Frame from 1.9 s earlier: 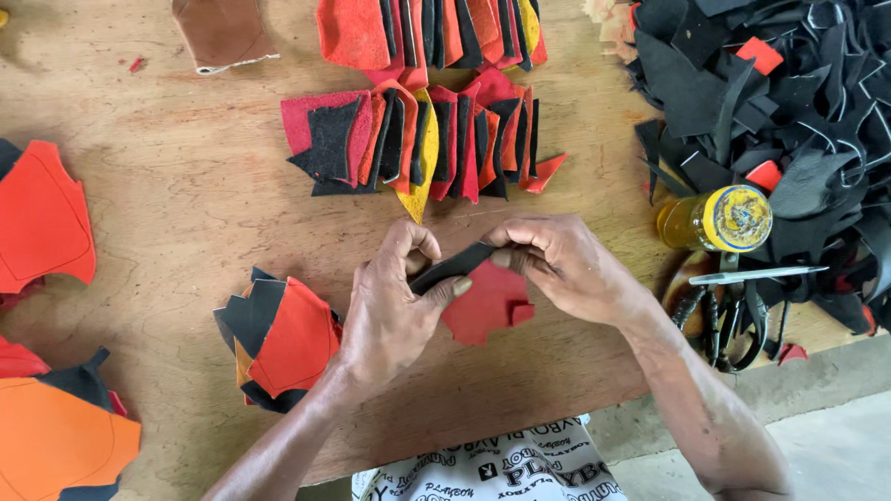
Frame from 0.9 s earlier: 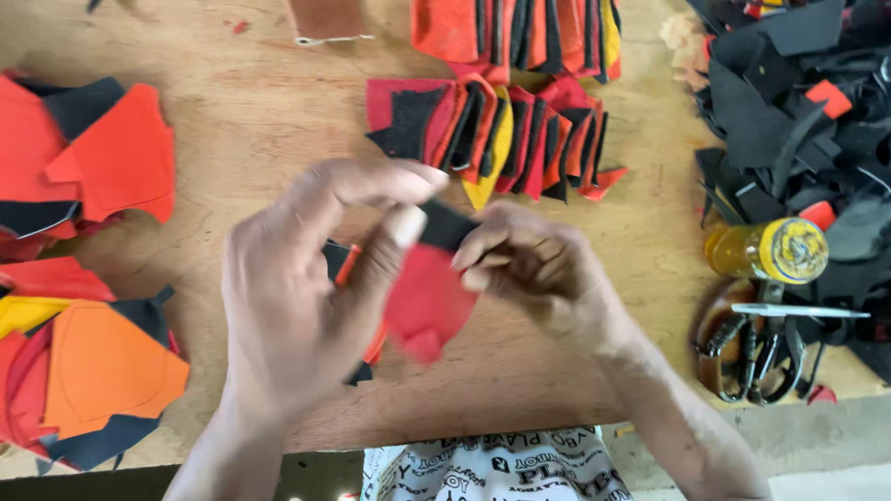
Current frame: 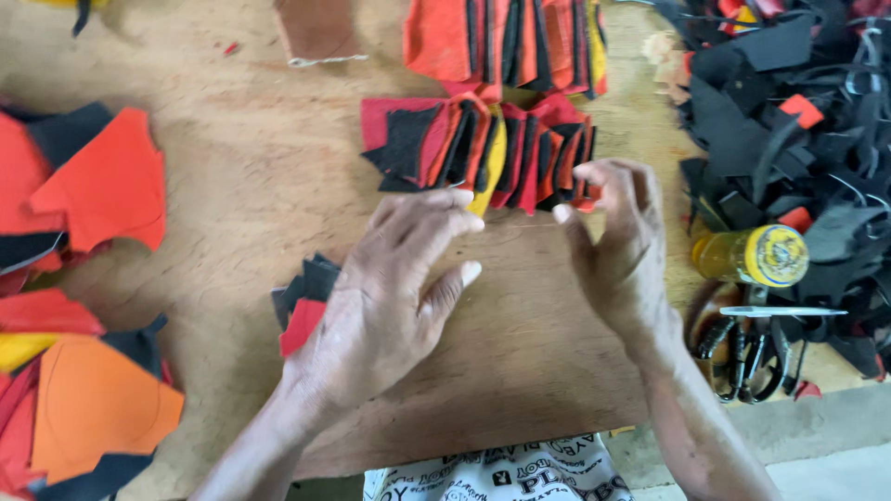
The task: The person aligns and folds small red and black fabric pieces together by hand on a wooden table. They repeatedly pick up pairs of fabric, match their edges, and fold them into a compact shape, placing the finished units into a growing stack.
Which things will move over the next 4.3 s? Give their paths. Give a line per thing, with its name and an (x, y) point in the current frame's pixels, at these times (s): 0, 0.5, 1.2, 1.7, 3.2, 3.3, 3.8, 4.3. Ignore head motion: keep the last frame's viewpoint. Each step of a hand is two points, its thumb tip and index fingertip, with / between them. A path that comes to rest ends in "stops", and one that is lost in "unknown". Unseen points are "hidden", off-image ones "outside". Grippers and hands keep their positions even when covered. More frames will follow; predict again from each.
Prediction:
small orange triangular scrap: (588, 205) (615, 207) hidden hidden (790, 199) stops
orange leather piece: (585, 153) (585, 153) (585, 153) (601, 156) (690, 148) (732, 124) (674, 128) (569, 169)
black leather piece: (593, 149) (593, 149) (593, 149) (612, 158) (733, 152) (777, 128) (718, 156) (597, 199)
left hand: (476, 269)/(476, 220) (541, 282)/(547, 229) (590, 207)/(599, 133) (591, 203)/(596, 143) (592, 220)/(623, 167) (615, 213)/(620, 164) (552, 234)/(568, 163) (551, 150)/(587, 151)
right hand: (564, 211)/(583, 169) (619, 214)/(620, 191) (605, 199)/(614, 180) (608, 194)/(622, 175) (720, 168)/(746, 145) (760, 145)/(780, 146) (697, 166)/(721, 160) (608, 224)/(638, 202)

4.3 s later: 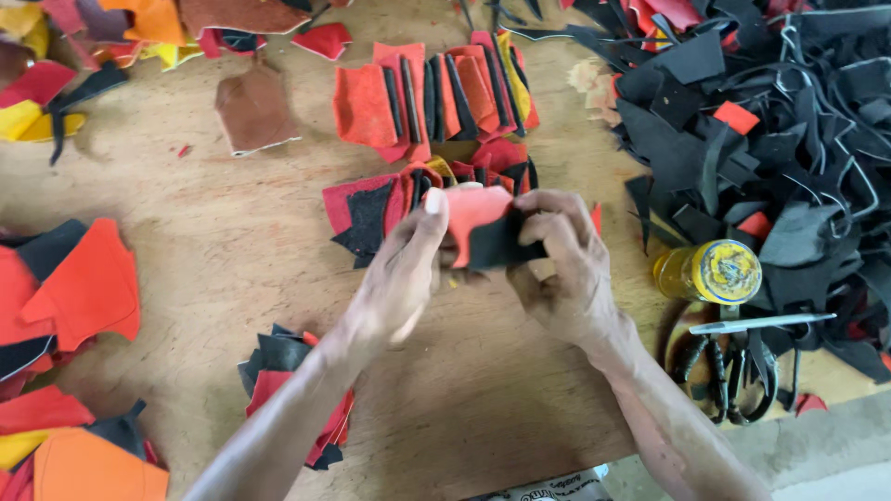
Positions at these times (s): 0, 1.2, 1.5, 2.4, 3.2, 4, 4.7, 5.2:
orange leather piece: (473, 216) (460, 229) (450, 224) (438, 254) stops
black leather piece: (501, 239) (457, 286) (439, 400) (498, 236) (488, 240) stops
left hand: (437, 205)/(484, 197) (449, 229)/(452, 215) (436, 224)/(428, 200) (442, 230)/(455, 209) (443, 234)/(449, 199) stops
right hand: (519, 260)/(528, 240) (472, 294)/(455, 287) (480, 387)/(434, 397) (502, 239)/(501, 205) (489, 245)/(497, 199) (484, 235)/(501, 192) stops

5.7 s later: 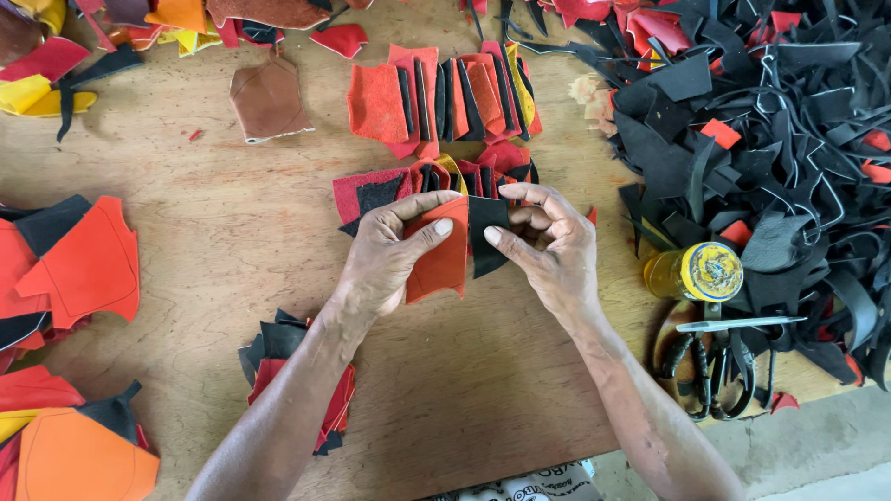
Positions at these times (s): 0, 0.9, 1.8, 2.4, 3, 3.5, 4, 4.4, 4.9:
orange leather piece: (439, 249) (444, 260) (445, 269) (442, 278) (437, 269) stops
black leather piece: (489, 235) (492, 249) (489, 258) (487, 267) (488, 256) (478, 260) stops
left hand: (448, 228)/(454, 198) (459, 239)/(465, 213) (463, 236)/(470, 226) (462, 243)/(468, 236) (459, 248)/(464, 226) (451, 257)/(454, 232) (449, 259)/(455, 231) (449, 251)/(455, 227) (448, 252)/(456, 227)
right hand: (488, 235)/(505, 192) (492, 233)/(491, 215) (482, 236)/(486, 229) (477, 244)/(481, 236) (484, 239)/(479, 232) (477, 258)/(475, 245) (478, 257)/(472, 241) (473, 249)/(471, 234) (475, 248)/(468, 233)

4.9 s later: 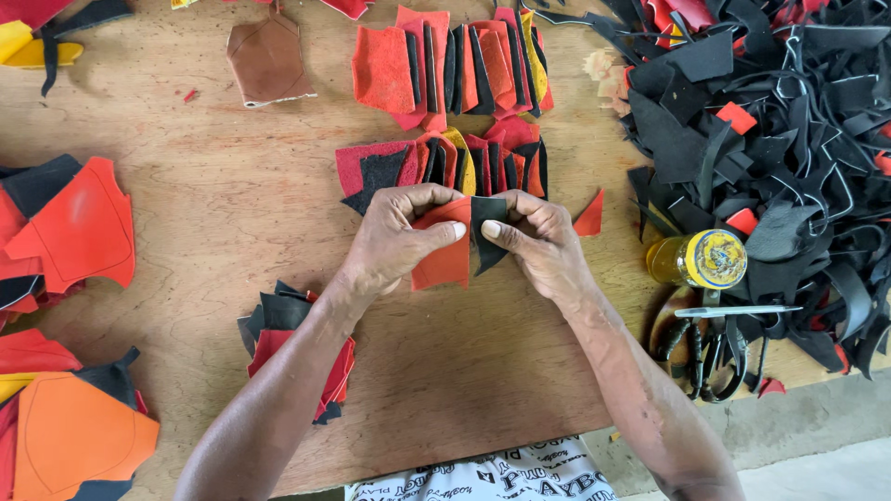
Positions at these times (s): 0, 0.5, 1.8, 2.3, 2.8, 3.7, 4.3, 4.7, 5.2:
orange leather piece: (441, 245) (443, 244) (519, 229) (517, 214) (517, 212) (518, 207) stops
black leather piece: (489, 232) (490, 230) (475, 210) (467, 212) (464, 215) (464, 216) (463, 210) stops
left hand: (460, 230)/(468, 204) (461, 230)/(467, 204) (479, 244)/(479, 198) (478, 229)/(474, 192) (474, 229)/(468, 200) (472, 225)/(464, 201) (466, 222)/(457, 199) stops
right hand: (488, 227)/(481, 212) (482, 227)/(483, 213) (516, 217)/(535, 179) (500, 221)/(522, 181) (496, 224)/(514, 185) (503, 217)/(511, 181) (495, 225)/(507, 187) stops

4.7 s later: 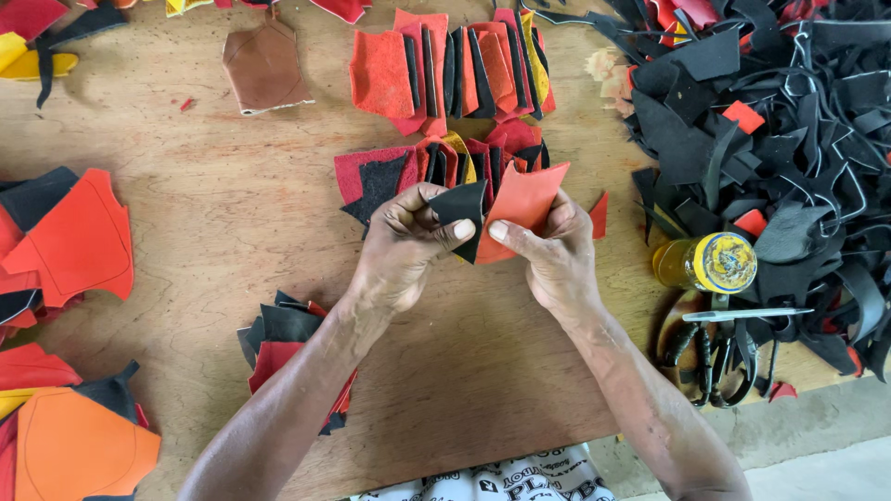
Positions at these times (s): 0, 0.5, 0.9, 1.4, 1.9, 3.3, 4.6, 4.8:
black leather piece: (462, 216) (465, 212) (465, 214) (464, 218) (464, 233) (459, 234) stops
left hand: (466, 228)/(455, 206) (469, 223)/(457, 207) (473, 223)/(461, 207) (479, 231)/(468, 192) (474, 229)/(473, 198) (463, 221)/(452, 185) stops
right hand: (496, 230)/(509, 187) (493, 227)/(507, 187) (494, 227)/(505, 191) (495, 231)/(505, 199) (503, 224)/(511, 193) (501, 228)/(508, 196) (489, 228)/(508, 199) (490, 228)/(505, 205)

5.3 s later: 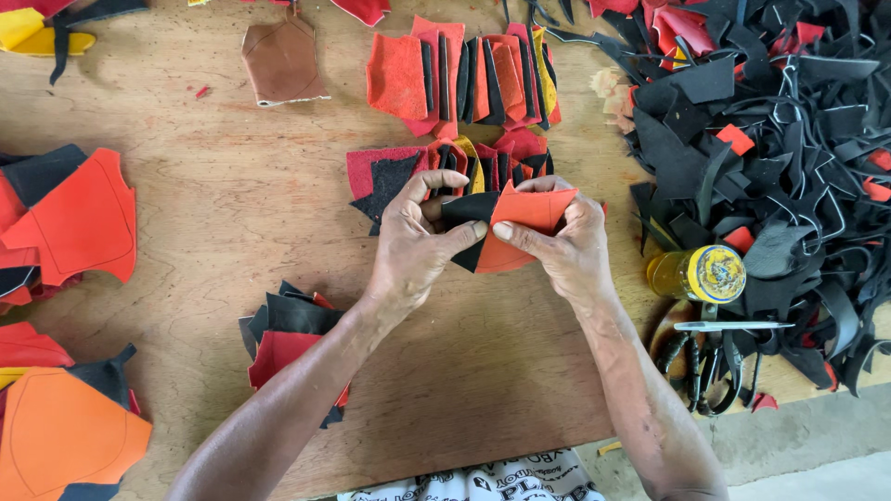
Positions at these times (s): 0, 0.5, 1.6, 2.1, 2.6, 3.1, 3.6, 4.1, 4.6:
orange leather piece: (522, 224) (529, 227) (525, 232) (527, 232) (526, 231) (522, 234) (525, 242) (522, 226) (526, 232)
black leather piece: (471, 225) (473, 235) (473, 241) (474, 243) (474, 243) (472, 250) (476, 260) (470, 242) (475, 246)
left hand: (483, 229)/(464, 182) (483, 227)/(482, 188) (485, 225)/(483, 186) (483, 225)/(479, 189) (484, 229)/(485, 200) (482, 220)/(487, 215) (486, 228)/(493, 220) (481, 223)/(484, 200) (485, 225)/(486, 205)

